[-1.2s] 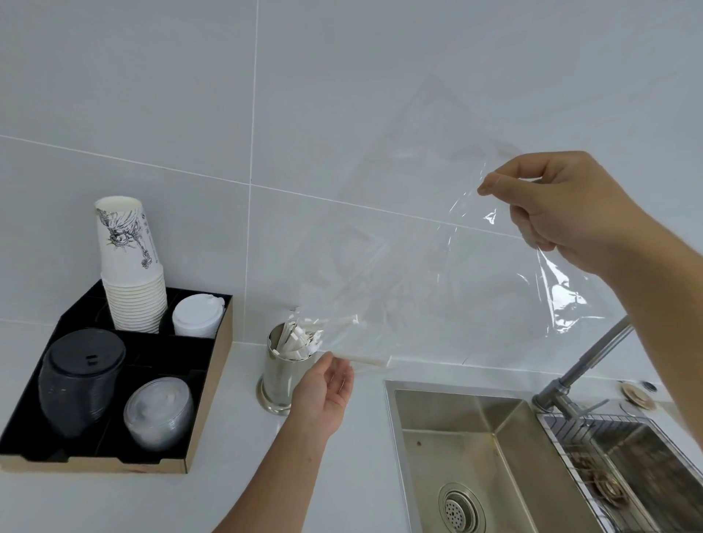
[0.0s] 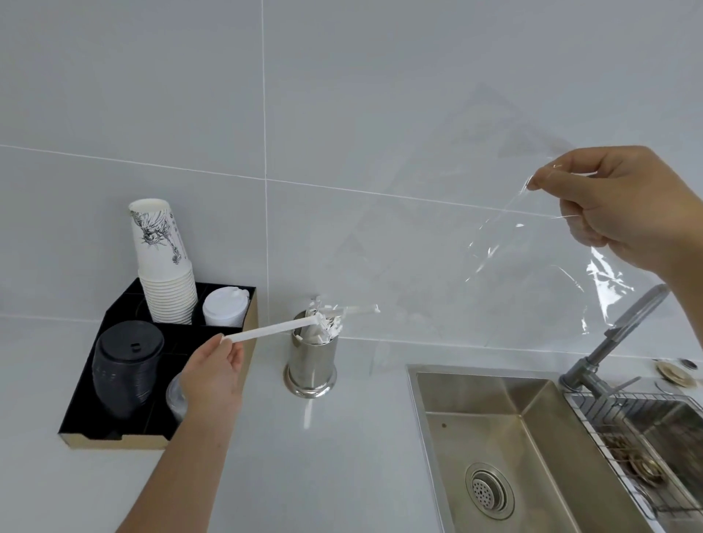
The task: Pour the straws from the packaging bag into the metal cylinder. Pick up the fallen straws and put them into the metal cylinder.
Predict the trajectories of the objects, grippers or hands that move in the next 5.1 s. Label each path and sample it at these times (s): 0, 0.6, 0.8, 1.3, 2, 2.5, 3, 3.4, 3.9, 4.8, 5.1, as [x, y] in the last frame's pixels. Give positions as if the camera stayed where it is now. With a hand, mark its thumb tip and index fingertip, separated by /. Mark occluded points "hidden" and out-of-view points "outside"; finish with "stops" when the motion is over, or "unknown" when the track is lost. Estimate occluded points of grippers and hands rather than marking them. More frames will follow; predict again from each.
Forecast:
clear plastic packaging bag: [478, 225] [497, 255] [495, 265] [486, 300] [564, 341] [629, 515] outside outside outside outside outside
white paper-wrapped straw: [272, 329] [272, 322] [287, 324] [295, 332] stops
left hand: [226, 341]/[222, 336] [235, 316]/[236, 309] [259, 318]/[263, 312] [293, 367]/[276, 354] [421, 395]/[425, 413] [482, 523]/[464, 514] outside outside outside outside outside
right hand: [535, 171]/[532, 187] [557, 198]/[554, 213] [554, 208]/[553, 225] [530, 229]/[529, 249] [637, 289]/[633, 305] outside [597, 479]/[595, 503] outside outside outside outside

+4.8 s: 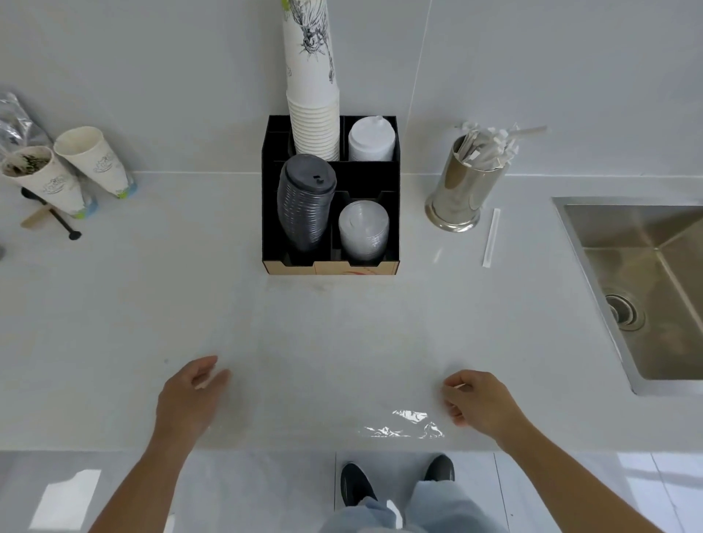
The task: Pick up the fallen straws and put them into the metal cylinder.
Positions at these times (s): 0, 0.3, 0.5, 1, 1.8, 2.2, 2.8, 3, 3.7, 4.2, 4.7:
clear plastic packaging bag: [335, 368] [282, 332] [282, 332] [282, 332] [282, 332] [282, 332] [282, 332] [282, 332] hidden hidden hidden
white paper-wrapped straw: [491, 237] [491, 237] [491, 237] [491, 237] [494, 232] [495, 233] [527, 218] [533, 182] [460, 93] [460, 129] [463, 149]
white paper-wrapped straw: [522, 133] [522, 133] [522, 133] [522, 133] [535, 152] [555, 151] [637, 80] [663, 39] [583, 42] [544, 78] [539, 89]
left hand: [228, 372]/[219, 360] [269, 356]/[268, 348] [326, 341]/[327, 338] [443, 303]/[443, 297] [501, 244]/[488, 242] [486, 246]/[478, 246] [523, 238]/[526, 220] [541, 210]/[562, 195] [475, 107]/[489, 96] [469, 132]/[471, 130] [467, 132]/[468, 127]
right hand: [449, 395]/[445, 398] [472, 370]/[466, 370] [499, 342]/[493, 342] [534, 268]/[529, 268] [493, 180]/[491, 176] [513, 171]/[514, 181] [585, 108]/[581, 106] [609, 69]/[605, 67] [530, 68]/[531, 66] [499, 108]/[493, 104] [496, 108]/[487, 106]

